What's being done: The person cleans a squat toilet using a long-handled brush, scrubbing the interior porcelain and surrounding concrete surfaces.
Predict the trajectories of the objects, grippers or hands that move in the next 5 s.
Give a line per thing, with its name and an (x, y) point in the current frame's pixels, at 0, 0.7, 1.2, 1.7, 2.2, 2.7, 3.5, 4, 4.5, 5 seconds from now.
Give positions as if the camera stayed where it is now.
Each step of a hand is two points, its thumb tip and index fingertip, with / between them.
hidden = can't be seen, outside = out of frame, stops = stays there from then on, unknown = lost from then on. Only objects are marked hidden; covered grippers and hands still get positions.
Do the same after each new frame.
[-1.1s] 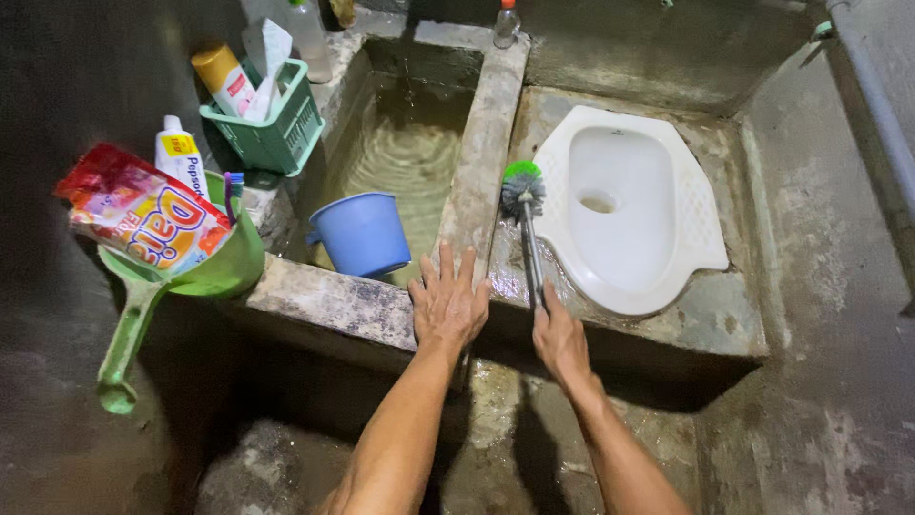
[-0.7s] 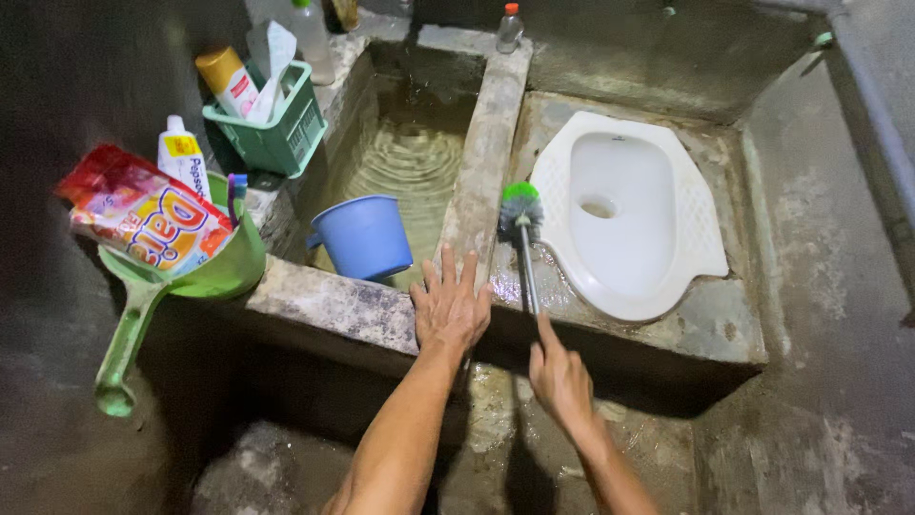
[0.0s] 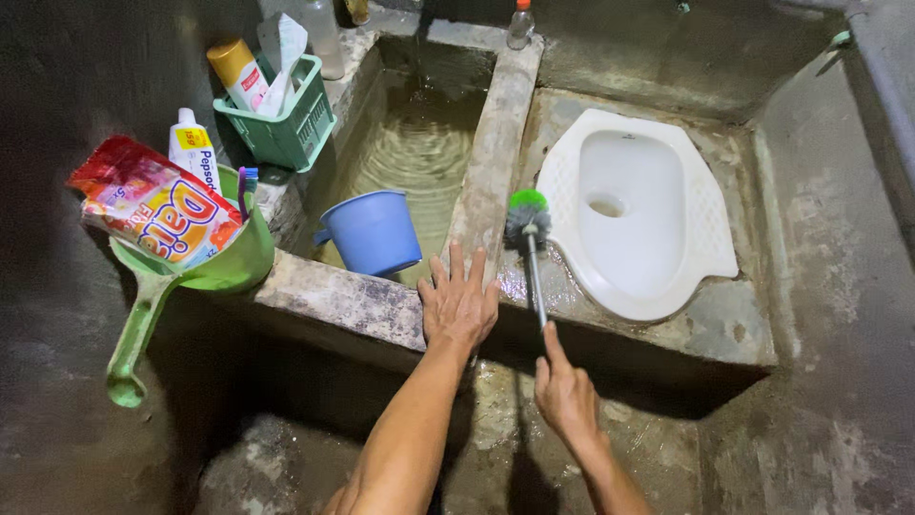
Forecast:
long-handled toilet brush with green and grey bristles: (535, 267) (530, 259) (532, 259) (544, 201) (542, 202) (531, 249) (535, 282) (532, 333) (534, 324) (541, 299)
right hand: (546, 356)/(554, 318) (540, 346)/(551, 310) (542, 348)/(550, 309) (552, 267)/(559, 239) (550, 268)/(557, 237) (539, 336)/(550, 304) (549, 373)/(558, 335) (547, 444)/(556, 395) (552, 426)/(554, 384) (560, 397)/(564, 351)

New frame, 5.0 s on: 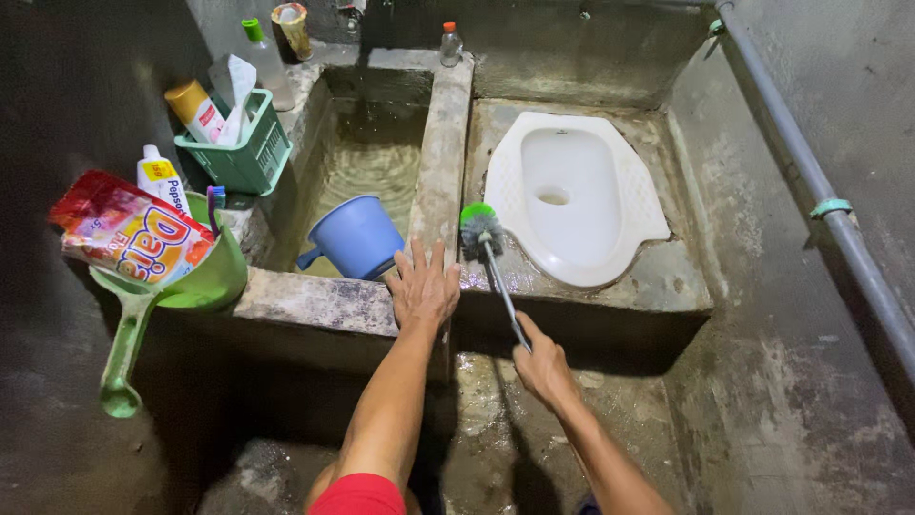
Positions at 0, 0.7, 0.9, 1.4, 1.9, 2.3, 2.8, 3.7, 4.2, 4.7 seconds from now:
long-handled toilet brush with green and grey bristles: (496, 273) (501, 311) (501, 312) (507, 321) (512, 317) (507, 284) (508, 282) (537, 315) (532, 299) (527, 284)
right hand: (524, 356)/(524, 317) (531, 397)/(530, 360) (530, 399)/(528, 360) (543, 410)/(539, 371) (546, 401)/(545, 363) (539, 365)/(539, 330) (536, 363)/(537, 328) (566, 404)/(569, 362) (559, 384)/(557, 346) (557, 365)/(559, 329)

